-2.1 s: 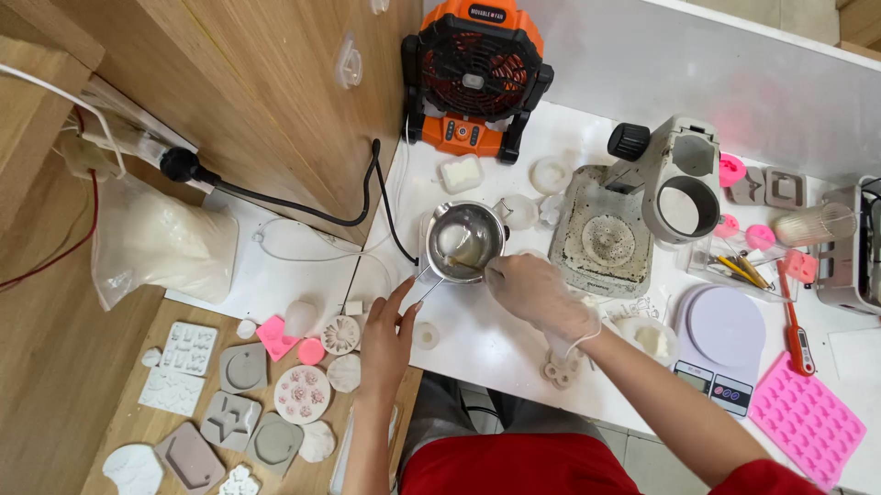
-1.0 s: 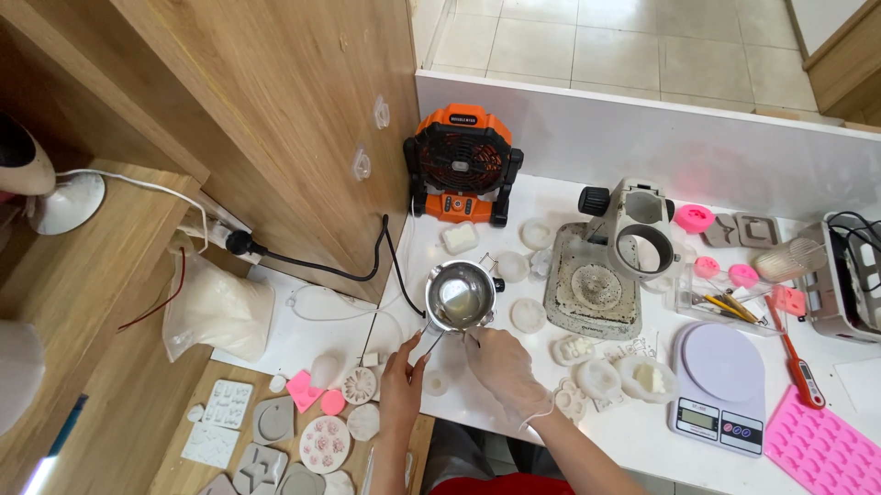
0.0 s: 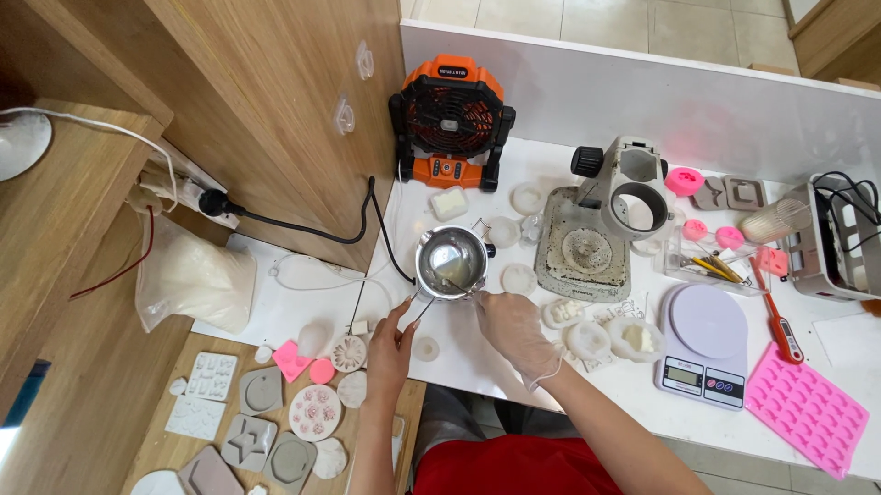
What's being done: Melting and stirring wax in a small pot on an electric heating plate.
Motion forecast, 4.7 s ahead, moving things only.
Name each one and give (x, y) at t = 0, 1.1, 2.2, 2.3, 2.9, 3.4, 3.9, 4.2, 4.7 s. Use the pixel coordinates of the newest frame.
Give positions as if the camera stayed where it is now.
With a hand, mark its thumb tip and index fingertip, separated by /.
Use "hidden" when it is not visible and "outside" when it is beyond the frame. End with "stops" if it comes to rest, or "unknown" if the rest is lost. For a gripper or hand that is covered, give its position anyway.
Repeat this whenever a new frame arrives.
right hand: (483, 307)/(481, 301) (478, 308)/(478, 302) (490, 291)/(499, 306) (490, 296)/(497, 308) (493, 298)/(493, 304) (492, 299)/(490, 306) (491, 306)/(494, 314) (495, 301)/(496, 310) (501, 297)/(499, 304)

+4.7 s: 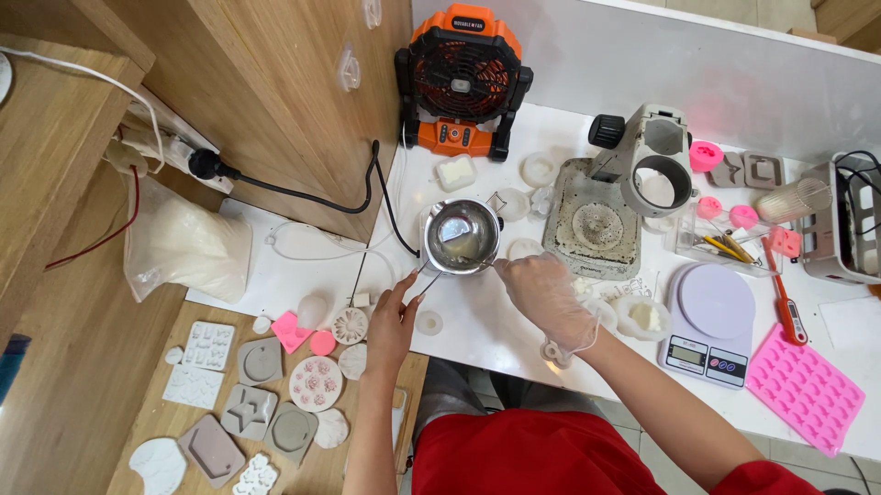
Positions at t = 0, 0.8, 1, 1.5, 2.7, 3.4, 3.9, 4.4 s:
gold stirring spoon: (479, 264) (474, 269) (480, 265) (487, 246) (488, 224) (490, 224) (486, 217) (482, 218)
right hand: (511, 270)/(508, 276) (497, 283)/(499, 294) (499, 283)/(500, 289) (508, 248)/(513, 248) (502, 230)/(502, 229) (505, 233)/(503, 233) (494, 228)/(494, 225) (496, 221)/(495, 224)

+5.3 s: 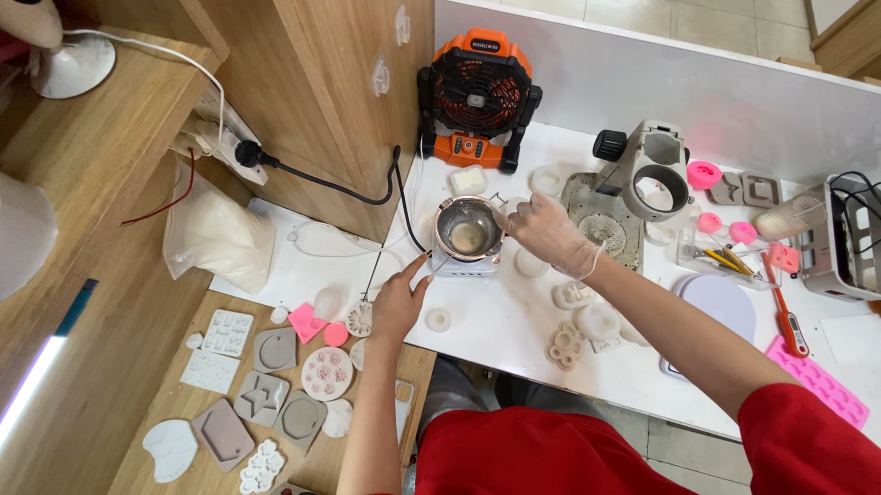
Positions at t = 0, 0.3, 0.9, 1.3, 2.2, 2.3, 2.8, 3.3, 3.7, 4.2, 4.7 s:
right hand: (518, 211)/(504, 216) (519, 219)/(507, 222) (512, 216)/(501, 217) (506, 225)/(499, 223) (508, 224)/(506, 218) (507, 222)/(502, 217) (505, 228)/(496, 225) (522, 210)/(506, 217) (522, 206)/(508, 220) stops

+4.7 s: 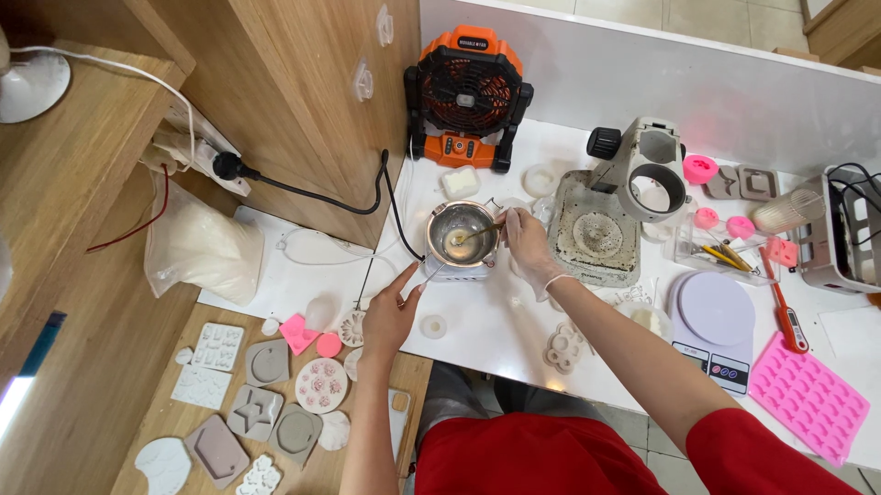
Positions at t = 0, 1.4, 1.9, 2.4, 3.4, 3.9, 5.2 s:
left hand: (421, 290)/(416, 266) (495, 299)/(432, 297) (492, 269)/(421, 273) (497, 269)/(426, 268) (496, 270)/(428, 268) (484, 273)/(420, 257) (489, 261)/(419, 259)
right hand: (509, 212)/(495, 224) (507, 225)/(493, 226) (551, 259)/(535, 260) (508, 287)/(519, 255) (507, 282)/(512, 250) (504, 276)/(509, 251) (529, 253)/(524, 235)

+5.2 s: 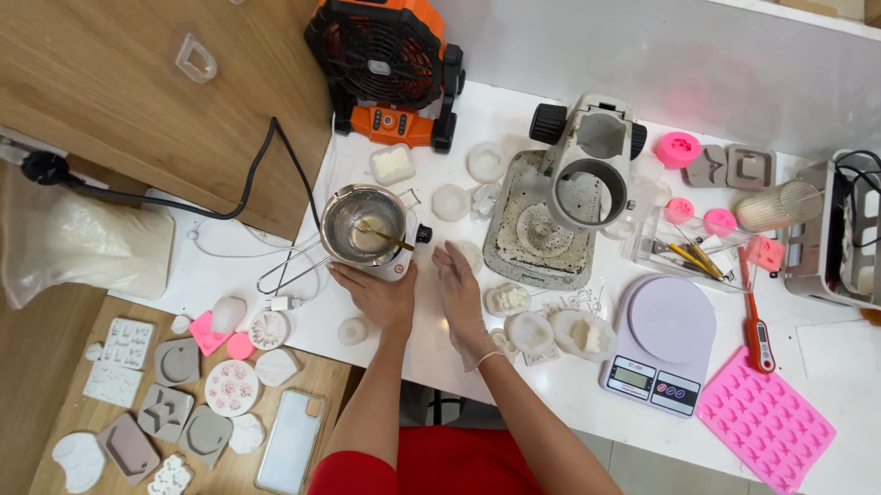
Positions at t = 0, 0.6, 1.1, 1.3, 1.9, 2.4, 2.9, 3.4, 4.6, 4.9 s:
black power plug with cord: (45, 168) (45, 168) (45, 168) (45, 168) (64, 170) (60, 164) (75, 163) (92, 161) (100, 164) (100, 165)
left hand: (417, 263)/(333, 262) (425, 268)/(350, 274) (331, 364)/(289, 339) (104, 297)/(61, 279) (115, 164)/(108, 164) (82, 173)/(41, 154) (57, 172)/(35, 153) (60, 173)/(32, 150) (138, 182)/(128, 182) (68, 174)/(88, 190)
right hand: (445, 268)/(447, 242) (428, 285)/(430, 258) (413, 286)/(418, 258) (304, 279)/(300, 250) (92, 207)/(105, 183) (103, 189)/(105, 180) (118, 185)/(129, 188) (122, 178)/(131, 182) stops

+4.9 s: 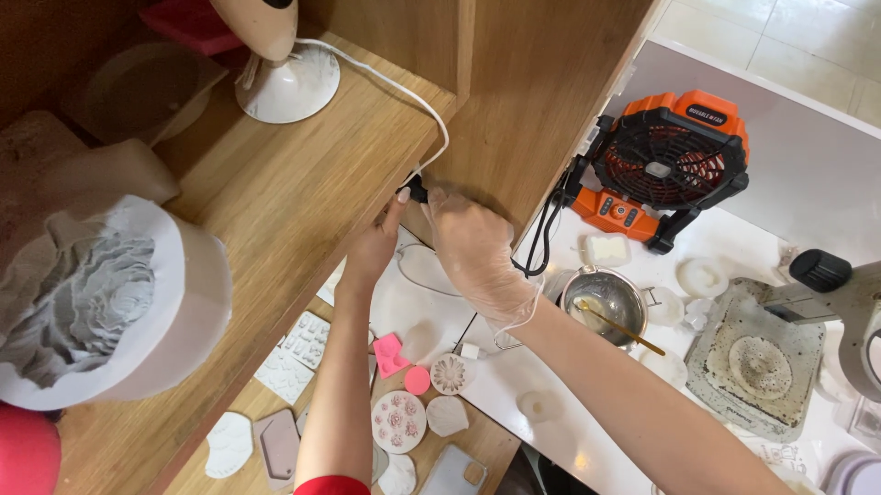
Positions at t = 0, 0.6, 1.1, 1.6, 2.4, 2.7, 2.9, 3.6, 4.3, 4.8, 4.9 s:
black power plug with cord: (416, 190) (410, 190) (386, 191) (386, 191) (386, 191) (386, 191) (386, 191) hidden hidden hidden hidden
left hand: (401, 194)/(397, 208) (398, 199)/(388, 193) (381, 244)/(335, 227) (554, 421)/(545, 395) (563, 420)/(553, 393) (574, 414)/(563, 384) (583, 406)/(572, 379) (591, 393)/(582, 365) (585, 372)/(541, 350) (574, 366)/(513, 322) (578, 363)/(517, 318)
right hand: (427, 207)/(441, 211) (417, 215)/(441, 199) (737, 382)/(721, 367) (607, 396)/(615, 362) (589, 382)/(603, 351) (597, 382)/(606, 353) (598, 381)/(605, 352) (591, 379)/(599, 352) (633, 355)/(633, 330) (622, 324)/(616, 321) (623, 323)/(613, 318)

